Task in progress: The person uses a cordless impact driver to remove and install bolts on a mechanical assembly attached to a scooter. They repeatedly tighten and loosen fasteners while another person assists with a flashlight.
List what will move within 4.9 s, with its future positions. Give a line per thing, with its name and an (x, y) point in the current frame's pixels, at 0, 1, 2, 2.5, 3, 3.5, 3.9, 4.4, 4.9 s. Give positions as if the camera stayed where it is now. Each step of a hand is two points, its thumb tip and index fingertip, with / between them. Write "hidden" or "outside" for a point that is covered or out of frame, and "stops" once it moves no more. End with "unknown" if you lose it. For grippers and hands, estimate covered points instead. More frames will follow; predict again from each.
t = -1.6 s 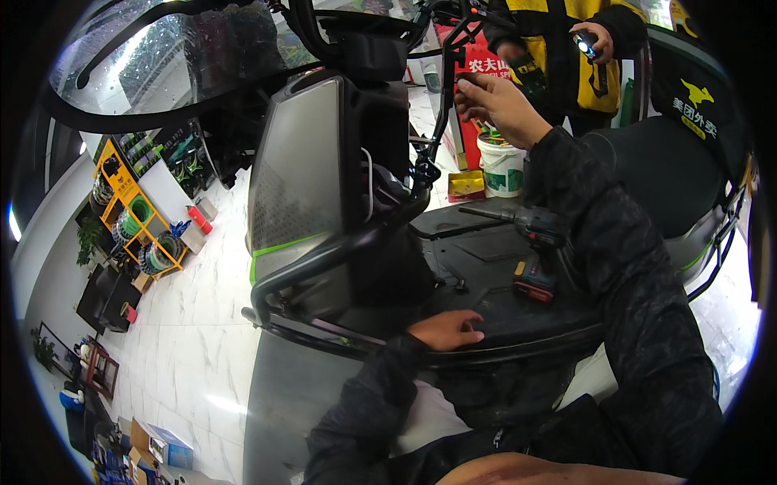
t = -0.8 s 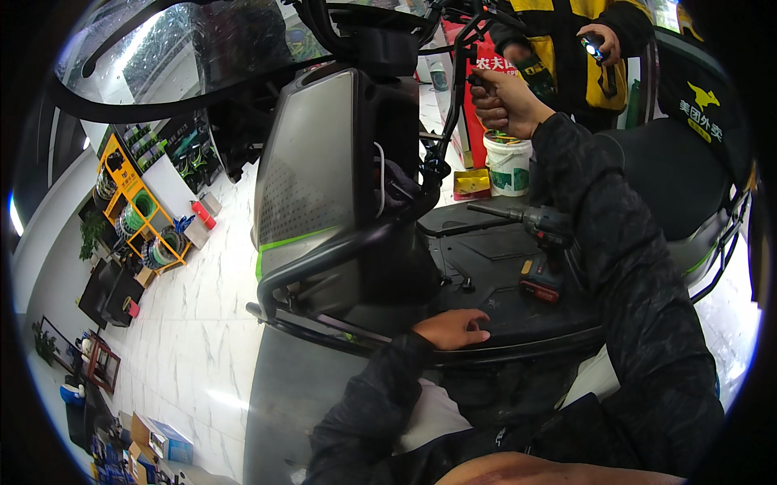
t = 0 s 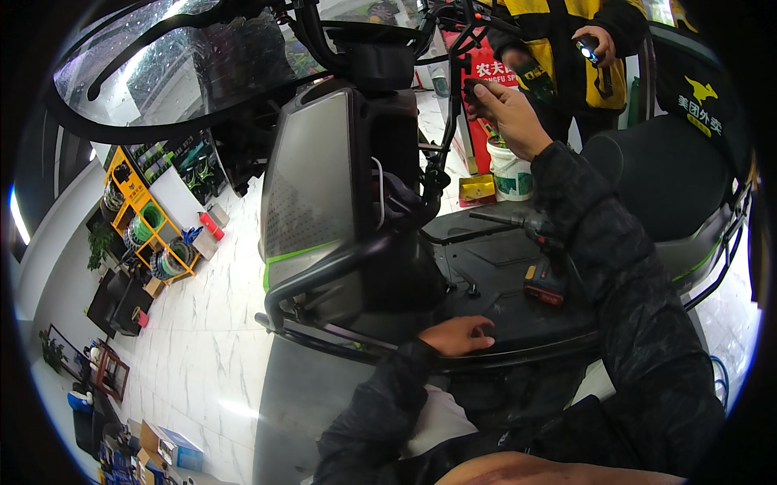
right hand: (475, 89)/(461, 89) (477, 82)/(469, 93) (466, 76)/(470, 63) (467, 76)/(470, 65) (463, 55)/(469, 73) (462, 71)/(467, 67) (465, 64)/(473, 75) (467, 71)/(468, 60) (458, 58)/(470, 83)

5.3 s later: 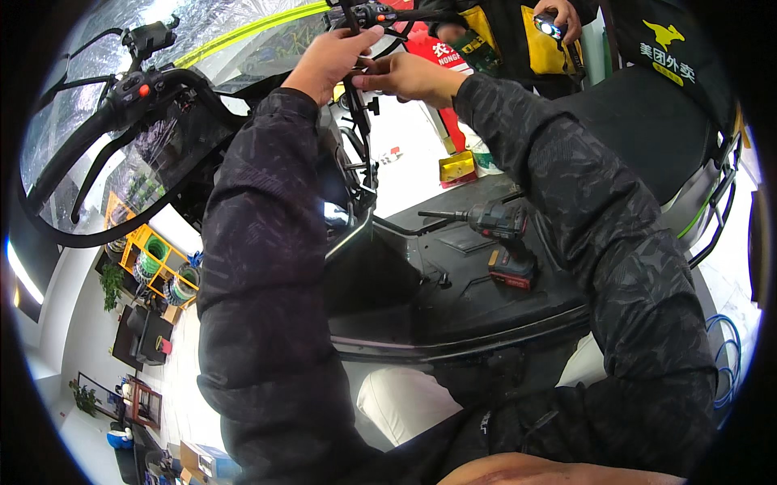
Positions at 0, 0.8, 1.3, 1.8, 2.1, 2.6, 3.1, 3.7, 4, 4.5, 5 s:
scooter handlebar with windshield: (265, 99) (275, 97) (278, 94) (281, 94) (279, 92) (280, 93) (279, 92) (277, 92) (277, 91) (274, 93) (271, 94)
left hand: (379, 31)/(377, 44) (373, 21)/(372, 34) (377, 19)/(374, 33) (383, 17)/(393, 24) (380, 18)/(399, 24) (377, 19)/(392, 28) (383, 17)/(395, 27) (377, 15)/(387, 25) stops
right hand: (351, 87)/(360, 91) (368, 95)/(377, 81) (385, 108)/(381, 95) (379, 100)/(394, 116) (376, 96)/(385, 113) (377, 108)/(383, 98) (383, 89)/(391, 112) (383, 105)/(381, 98) (382, 90)/(384, 113) (377, 101)/(376, 106) (374, 104)/(383, 110)

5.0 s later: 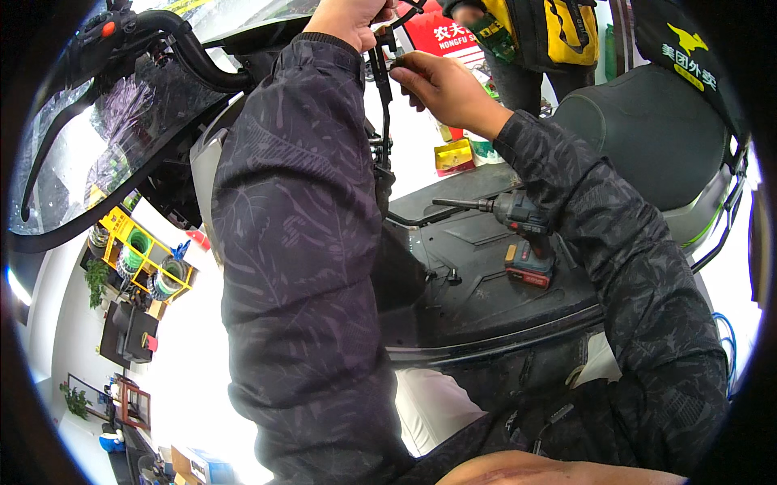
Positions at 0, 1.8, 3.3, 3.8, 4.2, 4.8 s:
black knob bolt: (396, 64) (483, 293) stops
black knob bolt: (453, 275) (432, 186) (396, 67) stops
right hand: (394, 72)/(401, 81) (443, 191)/(429, 177) (402, 74)/(396, 63) (410, 75)/(399, 62) stops

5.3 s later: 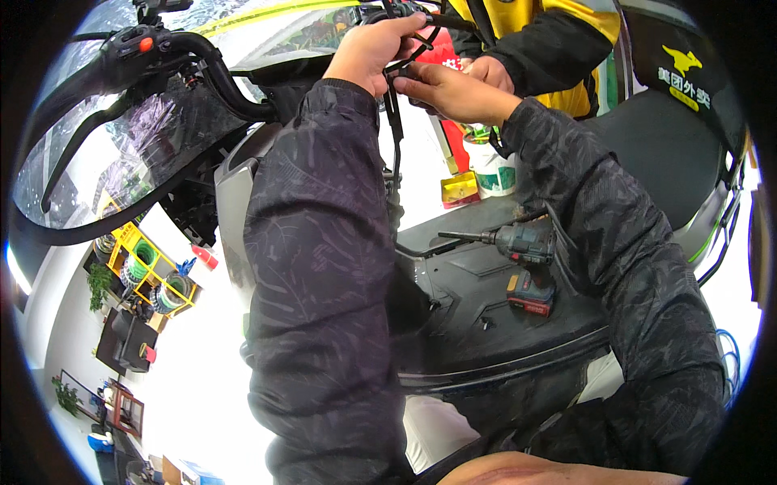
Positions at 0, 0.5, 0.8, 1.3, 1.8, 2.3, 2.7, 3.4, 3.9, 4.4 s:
right hand: (394, 84)/(397, 93) (415, 90)/(407, 75) (415, 90)/(408, 75) (404, 74)/(416, 94) (408, 66)/(409, 70) (406, 93)/(417, 93) (418, 83)/(414, 78) (395, 77)/(392, 101) (409, 89)/(403, 74) (395, 88)/(401, 82)

